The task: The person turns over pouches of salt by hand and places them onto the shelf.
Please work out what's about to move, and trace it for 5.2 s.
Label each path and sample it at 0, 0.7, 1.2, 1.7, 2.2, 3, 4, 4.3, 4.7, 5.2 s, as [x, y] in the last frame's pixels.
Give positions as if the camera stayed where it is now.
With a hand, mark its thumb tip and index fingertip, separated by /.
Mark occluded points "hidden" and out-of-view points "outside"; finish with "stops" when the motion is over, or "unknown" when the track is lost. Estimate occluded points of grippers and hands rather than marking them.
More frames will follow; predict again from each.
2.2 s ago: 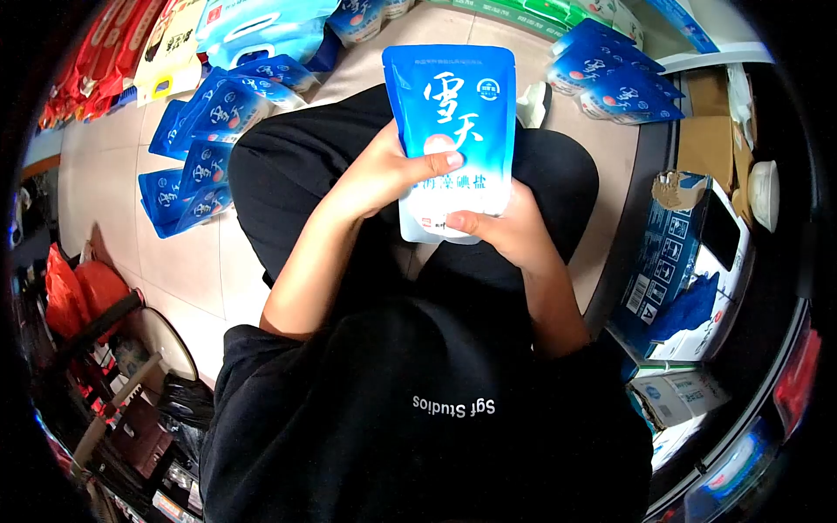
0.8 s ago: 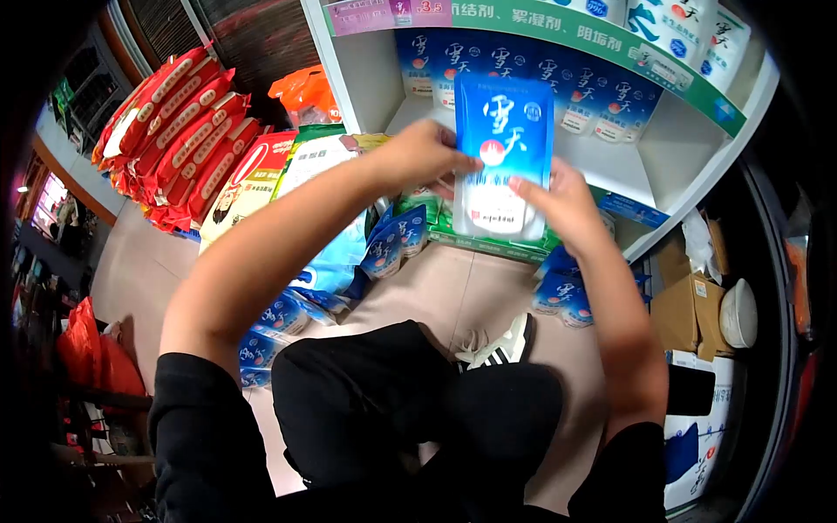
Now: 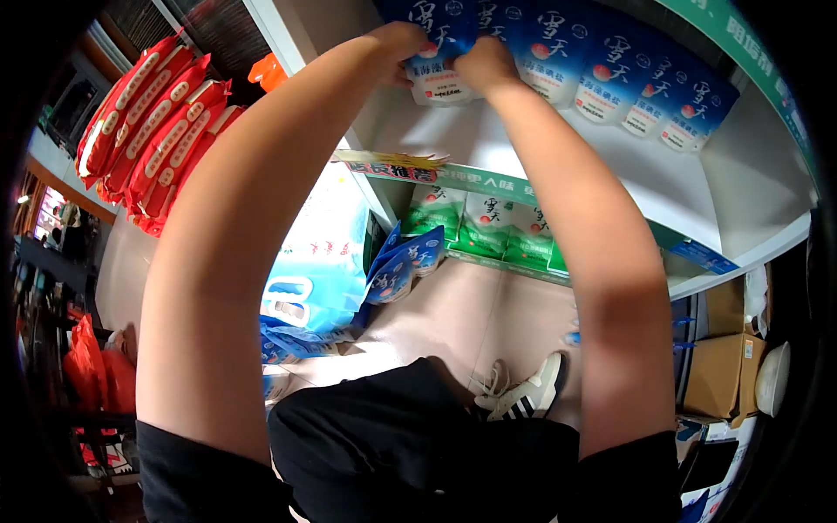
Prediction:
blue and white salt pouch: [439, 52] [426, 45] stops
blue and white salt pouch: [236, 424] [236, 424] [236, 424] [236, 424] [236, 424] [240, 421] outside outside [532, 493] [546, 466]
left hand: [439, 49]/[429, 48] [426, 43]/[427, 36] [432, 38]/[438, 42] [285, 104]/[317, 122] [206, 380]/[201, 376] [241, 426]/[231, 414] outside outside [487, 515]/[502, 470] [532, 496]/[531, 469]
right hand: [448, 63]/[468, 51] [463, 54]/[470, 44] [451, 56]/[454, 55] [582, 157]/[592, 169] [705, 513]/[698, 521] [673, 517]/[692, 513] outside outside outside/[515, 495] [551, 493]/[548, 472]

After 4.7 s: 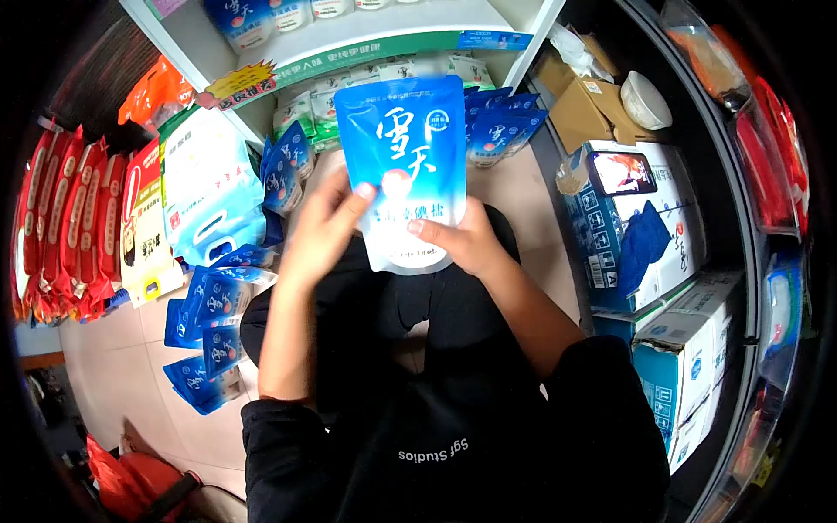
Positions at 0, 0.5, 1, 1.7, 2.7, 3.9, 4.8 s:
blue and white salt pouch: [405, 173] [432, 187] [427, 181] [369, 202] [372, 212] [363, 212] [360, 211]
left hand: [371, 182]/[372, 168] [433, 207]/[427, 203] [427, 203]/[422, 198] [357, 219]/[365, 217] [340, 221]/[364, 224] [332, 222]/[357, 223] [328, 222]/[354, 221]
right hand: [412, 228]/[407, 196] [451, 203]/[440, 197] [438, 207]/[434, 192] [380, 227]/[378, 211] [409, 202]/[390, 212] [488, 169]/[487, 162] [584, 150]/[587, 144]

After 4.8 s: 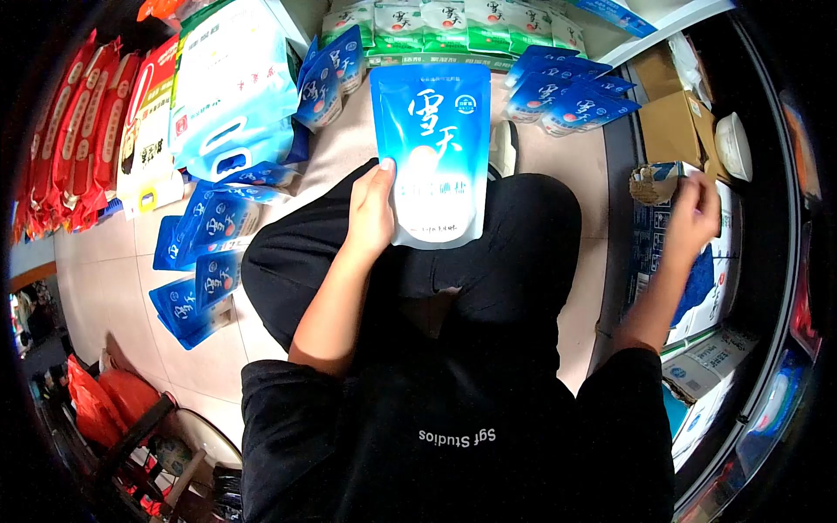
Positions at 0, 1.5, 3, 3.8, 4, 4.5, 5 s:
blue and white salt pouch: [432, 156] [442, 139] [397, 145] [418, 150] [426, 151] stops
left hand: [385, 159]/[415, 164] [392, 153]/[397, 141] [343, 142]/[389, 130] [374, 142]/[402, 140] [375, 142]/[404, 145] [380, 145]/[403, 146] [386, 150]/[408, 149]
right hand: [689, 178]/[692, 172] [485, 136]/[456, 130] [469, 142]/[462, 139] [470, 138]/[446, 141] [475, 140]/[451, 146] [482, 139]/[458, 146] [479, 138]/[458, 150]

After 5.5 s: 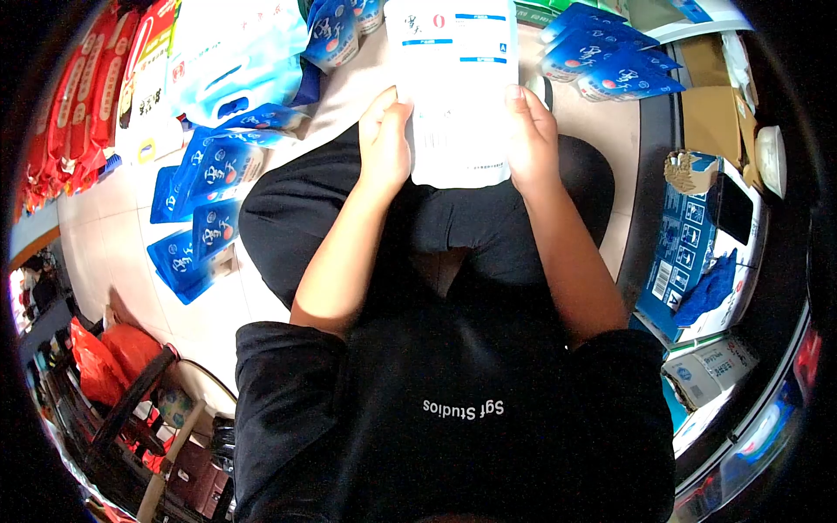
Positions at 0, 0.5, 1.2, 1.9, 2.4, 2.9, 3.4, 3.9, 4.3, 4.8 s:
blue and white salt pouch: [456, 89] [454, 90] [458, 116] [460, 107] [455, 90] [456, 74] [467, 82] [492, 55] [483, 22] outside
left hand: [406, 98]/[428, 91] [405, 106]/[426, 94] [412, 98]/[433, 105] [427, 95]/[440, 99] [457, 125]/[451, 113] [457, 135]/[443, 101] [463, 140]/[449, 101] [501, 119]/[475, 84] [511, 77]/[472, 52] [549, 19]/outside
right hand: [515, 87]/[488, 88] [513, 93]/[490, 93] [499, 95]/[479, 103] [482, 109]/[473, 88] [485, 108]/[479, 90] [463, 142]/[456, 125] [484, 111]/[480, 86] [482, 108]/[492, 78] [507, 121]/[511, 66] [592, 33]/[612, 11]

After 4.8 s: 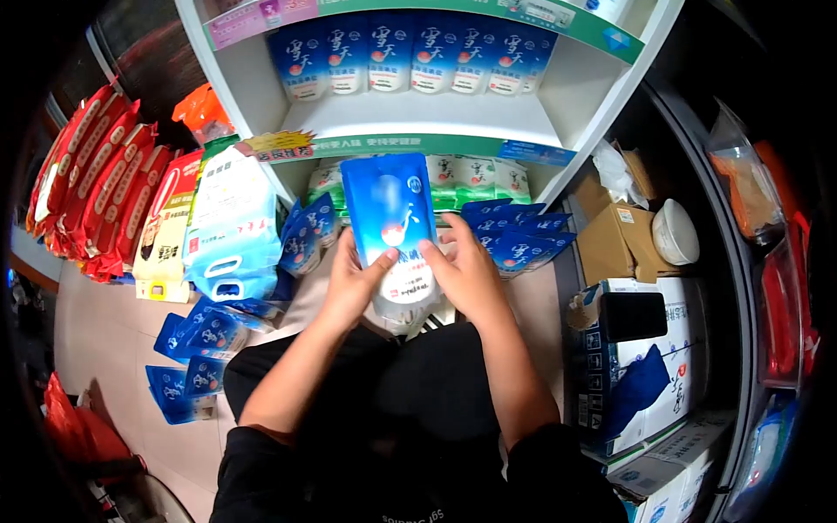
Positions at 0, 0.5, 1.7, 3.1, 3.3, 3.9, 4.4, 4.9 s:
blue and white salt pouch: [395, 235] [444, 111] [534, 77] hidden hidden hidden hidden [531, 73]
blue and white salt pouch: [518, 251] [518, 251] [518, 251] [518, 251] [518, 251] [516, 262] [495, 255] [342, 300]
left hand: [396, 251]/[380, 227] [442, 120]/[433, 113] [519, 88]/[511, 61] [466, 265]/[469, 256] [492, 274]/[487, 251] [500, 280]/[489, 251] [497, 277]/[494, 262] [325, 304]/[326, 284]
right hand: [432, 246]/[450, 220] [464, 131]/[472, 108] [546, 85]/[557, 82] [537, 273]/[543, 268] [527, 274]/[543, 263] [533, 263]/[537, 259] [530, 242]/[532, 237] [400, 304]/[386, 310]

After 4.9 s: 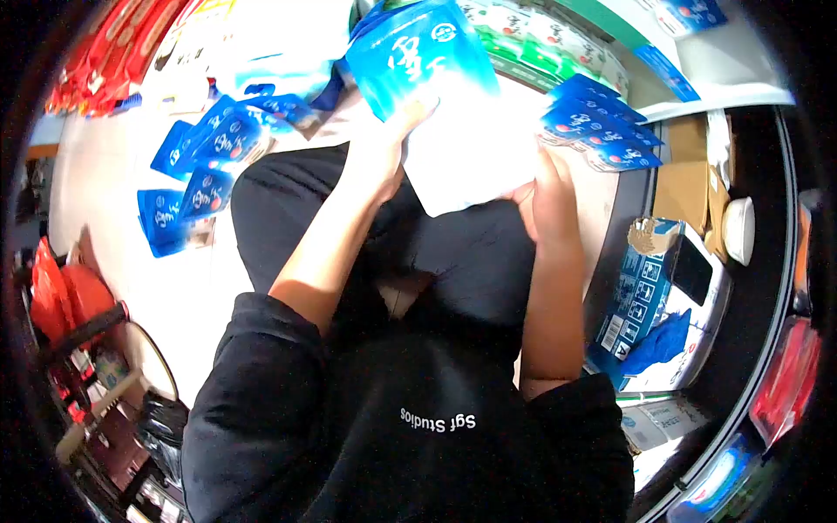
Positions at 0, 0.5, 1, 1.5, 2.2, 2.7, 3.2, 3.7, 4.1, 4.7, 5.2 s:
blue and white salt pouch: [447, 107] [425, 133] [431, 147] [429, 145] [426, 136] [464, 135] [417, 169] [404, 170] [400, 168] [415, 150] [446, 159]
left hand: [432, 102]/[430, 82] [400, 118]/[434, 117] [412, 139]/[448, 142] [417, 140]/[443, 147] [437, 153]/[449, 145] [415, 142]/[444, 149] [397, 141]/[428, 129] [390, 148]/[425, 128] [397, 134]/[447, 123] [400, 130]/[434, 124] [426, 156]/[436, 145]
right hand: [532, 138]/[501, 139] [442, 165]/[437, 161] [442, 167]/[442, 177] [442, 182]/[435, 190] [451, 153]/[474, 131] [463, 145]/[485, 121] [407, 223]/[404, 183] [377, 204]/[389, 139] [356, 264]/[350, 212] [432, 198]/[438, 183] [461, 193]/[464, 171]

